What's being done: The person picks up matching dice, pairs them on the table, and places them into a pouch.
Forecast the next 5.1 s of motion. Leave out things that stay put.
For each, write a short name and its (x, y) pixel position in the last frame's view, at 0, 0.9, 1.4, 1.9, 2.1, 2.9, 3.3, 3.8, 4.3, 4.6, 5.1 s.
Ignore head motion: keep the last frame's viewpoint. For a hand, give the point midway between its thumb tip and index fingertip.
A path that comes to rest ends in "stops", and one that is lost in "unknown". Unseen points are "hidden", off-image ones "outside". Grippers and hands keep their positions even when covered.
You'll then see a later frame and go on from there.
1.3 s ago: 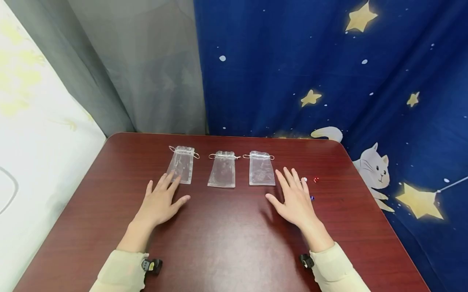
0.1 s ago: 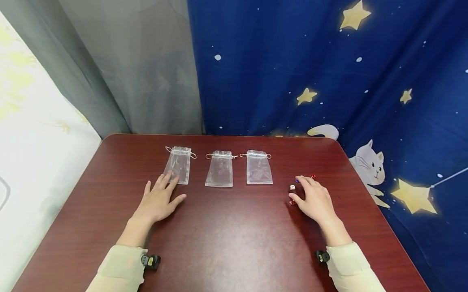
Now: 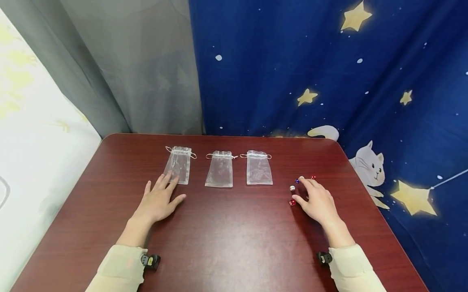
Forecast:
blue die: (309, 196) (309, 196) (310, 197) (310, 199) (311, 199) (299, 194) (282, 192) (268, 194) (253, 196) (245, 198) (234, 201)
right hand: (293, 187) (304, 194) (301, 196) (300, 199) (302, 201) (291, 197) (274, 194) (260, 196) (246, 198) (239, 201) (228, 204)

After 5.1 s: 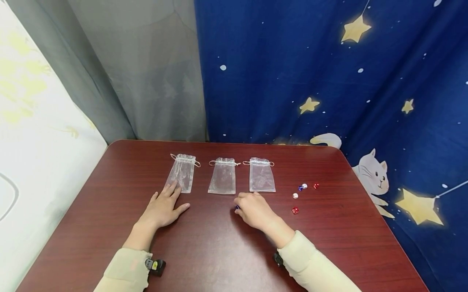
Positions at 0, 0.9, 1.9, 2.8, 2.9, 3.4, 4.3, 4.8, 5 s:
blue die: (237, 207) hidden hidden (214, 224) stops
right hand: (231, 210) (212, 223) (207, 225) (231, 206) (235, 205) (251, 200) (269, 195) (282, 192) (286, 191)

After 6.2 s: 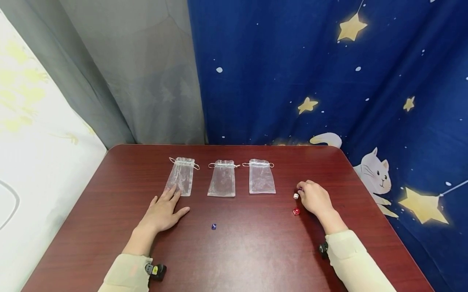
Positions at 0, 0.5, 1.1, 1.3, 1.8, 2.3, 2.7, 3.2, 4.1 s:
blue die: (299, 188) (301, 189) (301, 190) (301, 190) (300, 190) (299, 188) (294, 188) (286, 190) (278, 196)
right hand: (295, 190) (296, 189) (295, 191) (295, 192) (294, 191) (292, 189) (288, 189) (279, 192) (270, 197)

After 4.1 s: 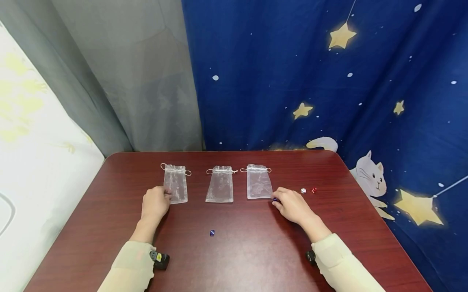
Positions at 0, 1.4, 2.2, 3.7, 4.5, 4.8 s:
blue die: (275, 200) (246, 218) (236, 228) stops
sheer white drawstring pouch: (175, 184) (179, 184) (179, 184) (201, 176) (218, 184) (221, 186)
left hand: (165, 195) (168, 194) (168, 196) (190, 191) (204, 200) (206, 201)
right hand: (268, 201) (239, 221) (228, 232) (229, 193) (233, 174) (230, 178)

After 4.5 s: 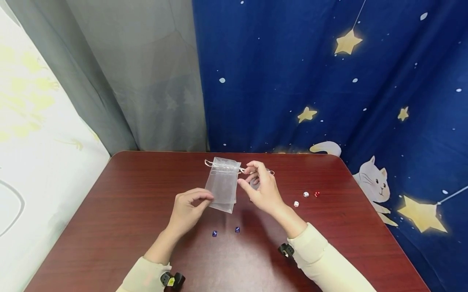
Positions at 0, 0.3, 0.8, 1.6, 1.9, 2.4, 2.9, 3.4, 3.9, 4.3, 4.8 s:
blue die: (214, 234) (214, 234) (214, 234) (214, 234) (214, 234) (214, 234) (214, 234) (215, 233) (218, 213) (222, 188) (217, 182)
sheer white drawstring pouch: (222, 184) (225, 186) (225, 184) (222, 188) (217, 189) (213, 184) (212, 186) (212, 186) (212, 190) (213, 194) (217, 198)
left hand: (208, 200) (210, 201) (201, 187) (206, 189) (198, 187) (193, 186) (191, 186) (191, 186) (191, 188) (193, 190) (198, 193)
right hand: (238, 175) (234, 179) (235, 182) (226, 191) (224, 191) (212, 217) (210, 237) (210, 238) (211, 218) (214, 192) (211, 185)

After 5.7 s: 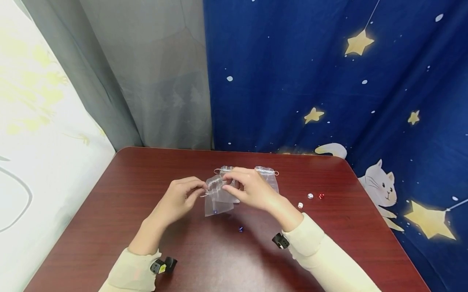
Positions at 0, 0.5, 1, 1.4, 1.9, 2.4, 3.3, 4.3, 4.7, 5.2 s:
blue die: (241, 229) (241, 229) (241, 229) (241, 229) (241, 229) (241, 229) (241, 229) (241, 216) (242, 201) (242, 188)
right hand: (219, 185) (228, 188) (237, 194) (240, 199) (241, 202) (240, 211) (236, 225) (235, 220) (235, 204) (234, 191)

